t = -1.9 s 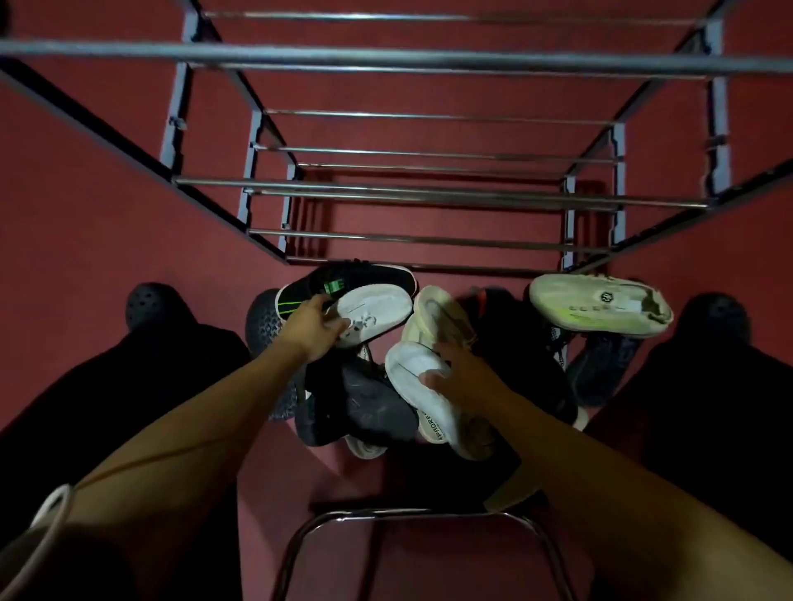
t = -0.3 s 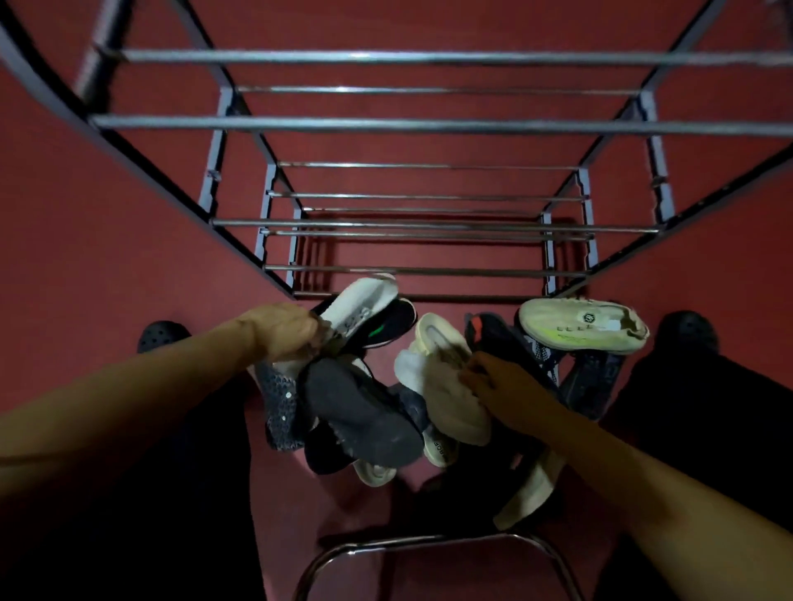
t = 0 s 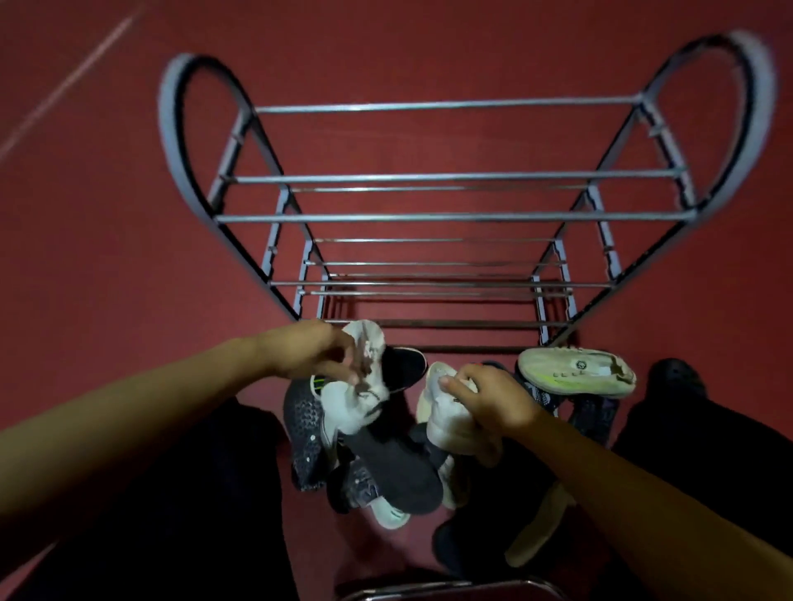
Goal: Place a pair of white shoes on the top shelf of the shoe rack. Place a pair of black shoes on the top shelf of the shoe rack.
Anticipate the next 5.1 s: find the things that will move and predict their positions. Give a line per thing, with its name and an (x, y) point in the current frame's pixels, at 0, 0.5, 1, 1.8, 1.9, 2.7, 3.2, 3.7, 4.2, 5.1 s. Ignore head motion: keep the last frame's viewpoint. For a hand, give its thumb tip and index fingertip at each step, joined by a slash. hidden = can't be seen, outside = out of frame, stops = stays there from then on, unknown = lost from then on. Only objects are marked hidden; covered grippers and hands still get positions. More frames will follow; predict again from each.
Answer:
white sneaker: (357, 375) (396, 346) (401, 246) outside outside (298, 136) (296, 134) (286, 135) (301, 168) (301, 168)
white sneaker: (458, 419) (490, 396) (531, 267) (646, 5) (612, 6) (390, 137) (372, 136) (367, 140) (372, 184) (372, 184)
left hand: (365, 380)/(347, 374) (384, 298)/(366, 303) (407, 90)/(351, 174) outside outside (327, 206)/(299, 178) (313, 214)/(302, 155) (306, 204)/(273, 124) (404, 359)/(391, 325) (397, 414)/(379, 394)
right hand: (442, 380)/(457, 400) (426, 317)/(416, 308) (465, 183)/(488, 193) outside outside (384, 215)/(345, 123) (358, 218)/(368, 148) (359, 212)/(370, 128) (467, 359)/(470, 312) (510, 419)/(537, 394)

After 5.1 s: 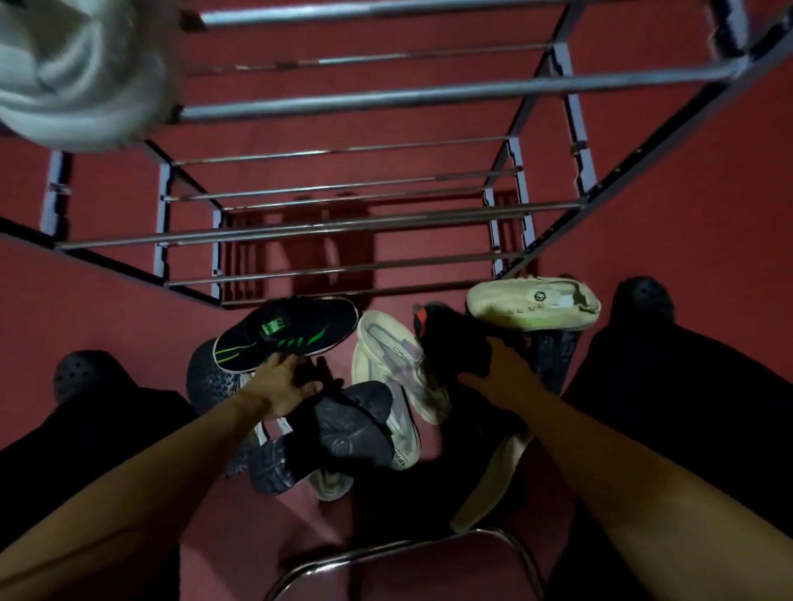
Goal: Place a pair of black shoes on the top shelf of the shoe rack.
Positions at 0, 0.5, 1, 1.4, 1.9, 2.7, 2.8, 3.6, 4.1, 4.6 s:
black sneaker with red tabs: (335, 421) (328, 426) (308, 442) (314, 406) (303, 369) (296, 375) (294, 372) (296, 383) (297, 388) (291, 396)
black sneaker with red tabs: (456, 353) (448, 364) (417, 358) (414, 361) (418, 357) (422, 352) (420, 353) (427, 361) (418, 380) (366, 383)
left hand: (320, 384)/(301, 360) (307, 383)/(287, 374) (266, 452)/(254, 416) (261, 460)/(237, 423) (263, 411)/(240, 380) (330, 365)/(333, 371) (328, 364)/(332, 369) (311, 388)/(313, 382) (285, 422)/(280, 401) (349, 411)/(351, 408)
right hand: (455, 376)/(488, 339) (457, 375)/(469, 360) (430, 381)/(434, 380) (401, 383)/(402, 379) (418, 398)/(455, 383) (426, 403)/(436, 409) (422, 405)/(427, 404) (440, 398)/(440, 392) (440, 421)/(432, 411) (395, 430)/(394, 419)

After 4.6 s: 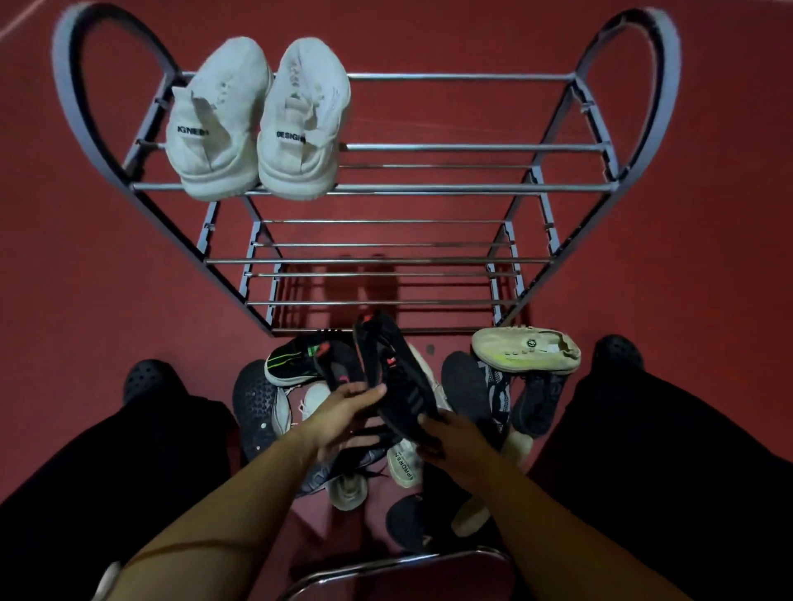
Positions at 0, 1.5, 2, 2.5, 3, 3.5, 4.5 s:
black sneaker with red tabs: (344, 378) (321, 361) (381, 325) (442, 171) (446, 50) (430, 73) (426, 120)
black sneaker with red tabs: (396, 378) (365, 362) (461, 375) (598, 216) (587, 49) (542, 69) (523, 87)
left hand: (385, 393)/(384, 396) (331, 393)/(325, 380) (377, 393)/(365, 373) (472, 356)/(423, 270) (509, 62)/(478, 66) (452, 104)/(433, 103) (457, 188)/(430, 175)
right hand: (416, 418)/(414, 415) (353, 396)/(360, 381) (458, 357)/(474, 358) outside (638, 63)/(656, 39) (561, 94)/(578, 72) (535, 136)/(540, 135)

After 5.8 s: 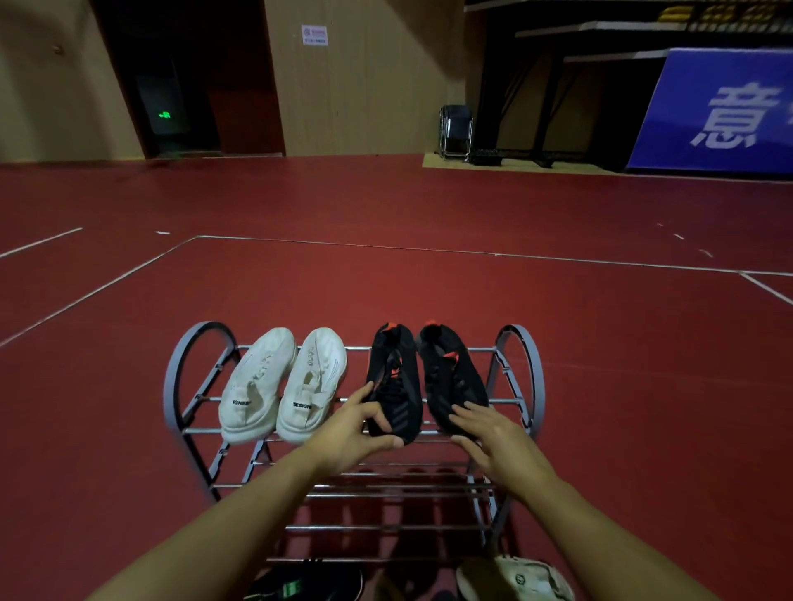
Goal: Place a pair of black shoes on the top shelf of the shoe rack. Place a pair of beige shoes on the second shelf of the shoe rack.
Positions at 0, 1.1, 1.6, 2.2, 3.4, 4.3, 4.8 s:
left hand: (404, 443)/(387, 434) (289, 589)/(285, 578) outside outside (358, 581)/(361, 572) (305, 578)/(304, 558) (301, 583)/(311, 555)
right hand: (451, 436)/(449, 411) outside/(381, 580) outside/(385, 596) (373, 587)/(376, 580) (409, 542)/(425, 556) (309, 596)/(311, 553) (302, 586)/(334, 580)

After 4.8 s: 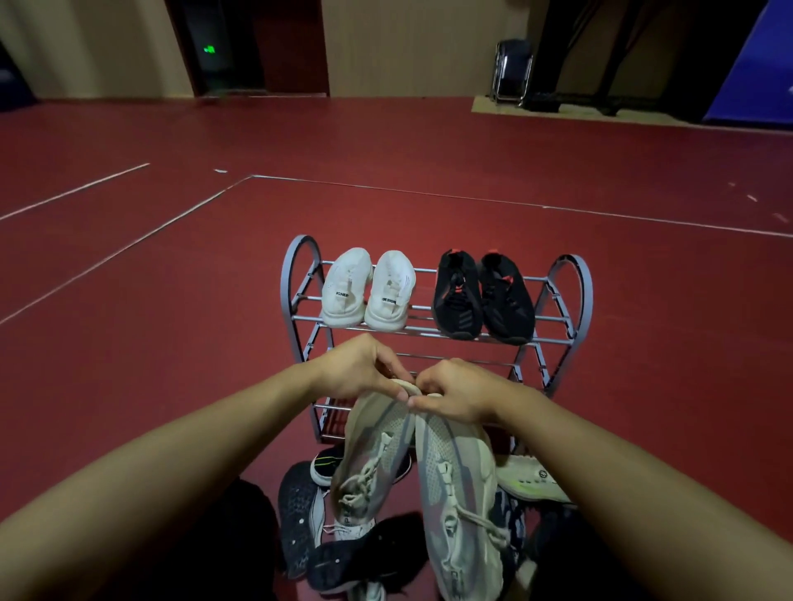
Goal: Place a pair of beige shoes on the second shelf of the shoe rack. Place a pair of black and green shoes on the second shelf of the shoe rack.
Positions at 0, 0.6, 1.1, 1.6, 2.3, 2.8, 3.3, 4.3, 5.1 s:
beige sneaker: (461, 498) (424, 454) (389, 383) (371, 373) (368, 366) (365, 355) stops
beige sneaker: (372, 459) (434, 396) (449, 378) (425, 358) (420, 359) (408, 354) stops
black and green sneaker: (369, 555) (369, 555) (369, 555) (369, 555) (369, 555) (369, 555) (369, 555) (390, 531) (417, 491)
left hand: (408, 398)/(413, 386) (408, 438)/(376, 475) (399, 415)/(397, 407) (358, 376)/(364, 371) (357, 381)/(348, 373) (353, 358)/(348, 351) (316, 455)/(316, 458) (370, 538)/(364, 518) (396, 494)/(395, 485)
right hand: (408, 402)/(427, 404) (483, 416)/(478, 441) (454, 415)/(446, 414) (429, 391)/(420, 387) (422, 387)/(420, 387) (404, 371)/(399, 383) (393, 462)/(398, 472) (394, 493)/(414, 524) (436, 460)/(433, 458)

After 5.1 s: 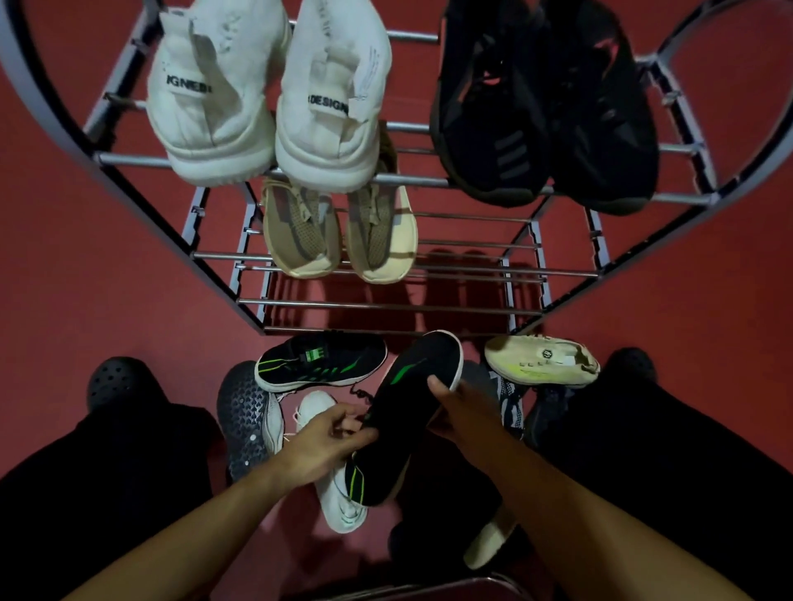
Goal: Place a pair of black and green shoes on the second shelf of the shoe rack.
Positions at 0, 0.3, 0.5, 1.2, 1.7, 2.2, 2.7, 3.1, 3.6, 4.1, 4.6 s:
black and green sneaker: (321, 362) (321, 362) (321, 362) (321, 358) (307, 358) (379, 419) (431, 406) (469, 395) (485, 294) (489, 245) (482, 250)
black and green sneaker: (403, 415) (380, 413) (351, 428) (424, 393) (455, 386) (442, 395) (506, 406) (574, 396) (605, 300) (571, 245) (556, 251)
left hand: (374, 436)/(371, 415) (359, 423)/(358, 426) (329, 428)/(332, 427) (284, 362)/(297, 376) (257, 354)/(264, 365) (318, 356)/(331, 377) (421, 408)/(409, 352) (474, 448)/(451, 373) (483, 329)/(458, 285) (466, 225)/(453, 216) (511, 279)/(490, 220)
right hand: (429, 381)/(425, 375) (409, 380)/(409, 377) (401, 370)/(404, 374) (472, 377)/(468, 394) (503, 387)/(494, 417) (483, 415)/(471, 423) (560, 447)/(532, 434) (637, 453)/(606, 431) (645, 354)/(616, 335) (583, 254)/(574, 242) (558, 283)/(546, 281)

